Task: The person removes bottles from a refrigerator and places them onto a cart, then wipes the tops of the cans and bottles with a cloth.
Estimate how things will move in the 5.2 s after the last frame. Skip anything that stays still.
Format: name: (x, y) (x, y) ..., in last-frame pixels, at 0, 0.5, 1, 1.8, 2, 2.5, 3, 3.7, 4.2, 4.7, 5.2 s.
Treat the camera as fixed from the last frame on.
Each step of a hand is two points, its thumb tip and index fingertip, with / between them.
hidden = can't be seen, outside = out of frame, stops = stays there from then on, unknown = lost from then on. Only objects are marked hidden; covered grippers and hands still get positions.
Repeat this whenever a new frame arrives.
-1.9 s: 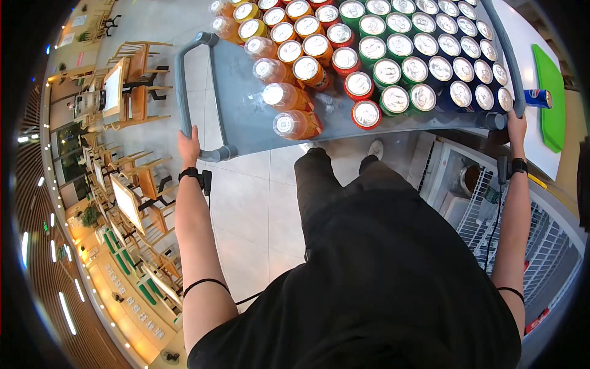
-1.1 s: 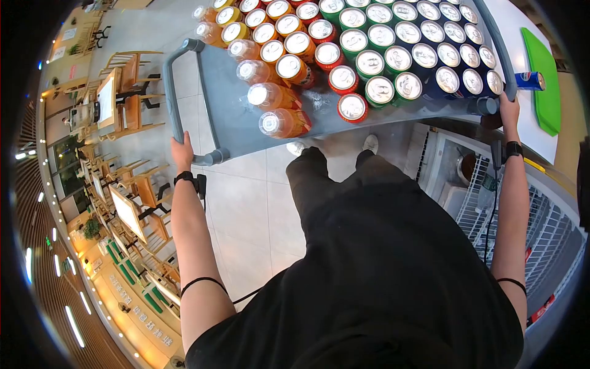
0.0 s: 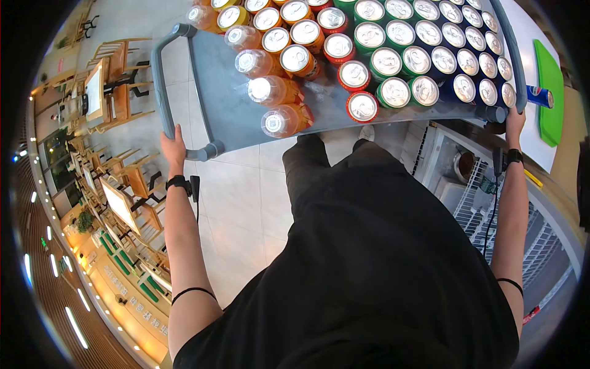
grey-blue utility cart: (339, 63) (345, 70) (342, 65) (329, 33) stops
dark brown cloth: (496, 128) (495, 124) (495, 118) (513, 129) (532, 92) (511, 45) (514, 47) (456, 3) outside (451, 0) outside
right hand: (510, 98)/(512, 98) (511, 94)/(512, 95) (509, 88)/(511, 90) (515, 99)/(527, 108) (535, 67)/(542, 71) (507, 35)/(512, 28) (510, 34)/(514, 28) (458, 12)/(452, 2) (459, 3)/outside (447, 2)/outside outside

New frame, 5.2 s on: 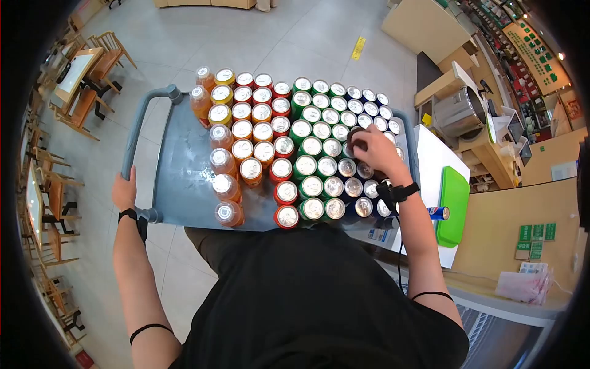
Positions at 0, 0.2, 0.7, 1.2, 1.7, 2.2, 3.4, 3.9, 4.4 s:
dark brown cloth: (357, 141) (352, 144) (357, 151) (359, 141) (350, 125) (341, 131) (360, 144) (358, 138) (338, 111)
right hand: (355, 149)/(354, 140) (352, 153)/(350, 144) (357, 157)/(355, 150) (356, 152)/(355, 144) (345, 132)/(345, 124) (341, 136)/(339, 128) (351, 140)/(347, 133) (349, 136)/(347, 126) (333, 113)/(335, 98)

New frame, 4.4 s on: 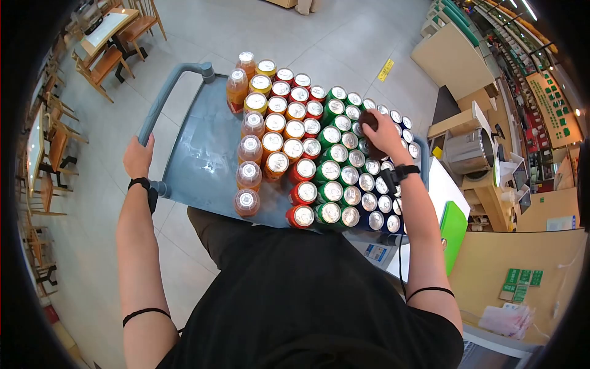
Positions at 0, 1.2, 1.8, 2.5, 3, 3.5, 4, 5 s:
dark brown cloth: (370, 126) (369, 131) (364, 135) (373, 139) (383, 130) (382, 117) (379, 129) (385, 114)
right hand: (365, 128)/(369, 114) (370, 137)/(363, 125) (372, 139)/(360, 133) (371, 137)/(364, 127) (375, 126)/(368, 117) (377, 121)/(371, 111) (376, 125)/(371, 116) (379, 108)/(372, 99)

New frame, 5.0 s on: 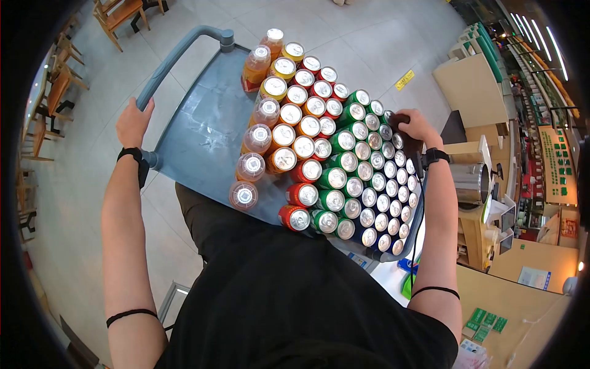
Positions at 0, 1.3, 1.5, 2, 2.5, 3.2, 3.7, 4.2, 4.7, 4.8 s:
dark brown cloth: (404, 132) (389, 124) (389, 116) (383, 116) (378, 113) (370, 108) (369, 110) (370, 125) (365, 121) (358, 119)
right hand: (400, 125)/(395, 113) (384, 117)/(380, 107) (384, 112)/(379, 103) (383, 111)/(379, 100) (374, 105)/(369, 95) (368, 102)/(361, 89) (369, 104)/(360, 94) (368, 119)/(362, 106) (363, 119)/(358, 105) (358, 119)/(354, 104)

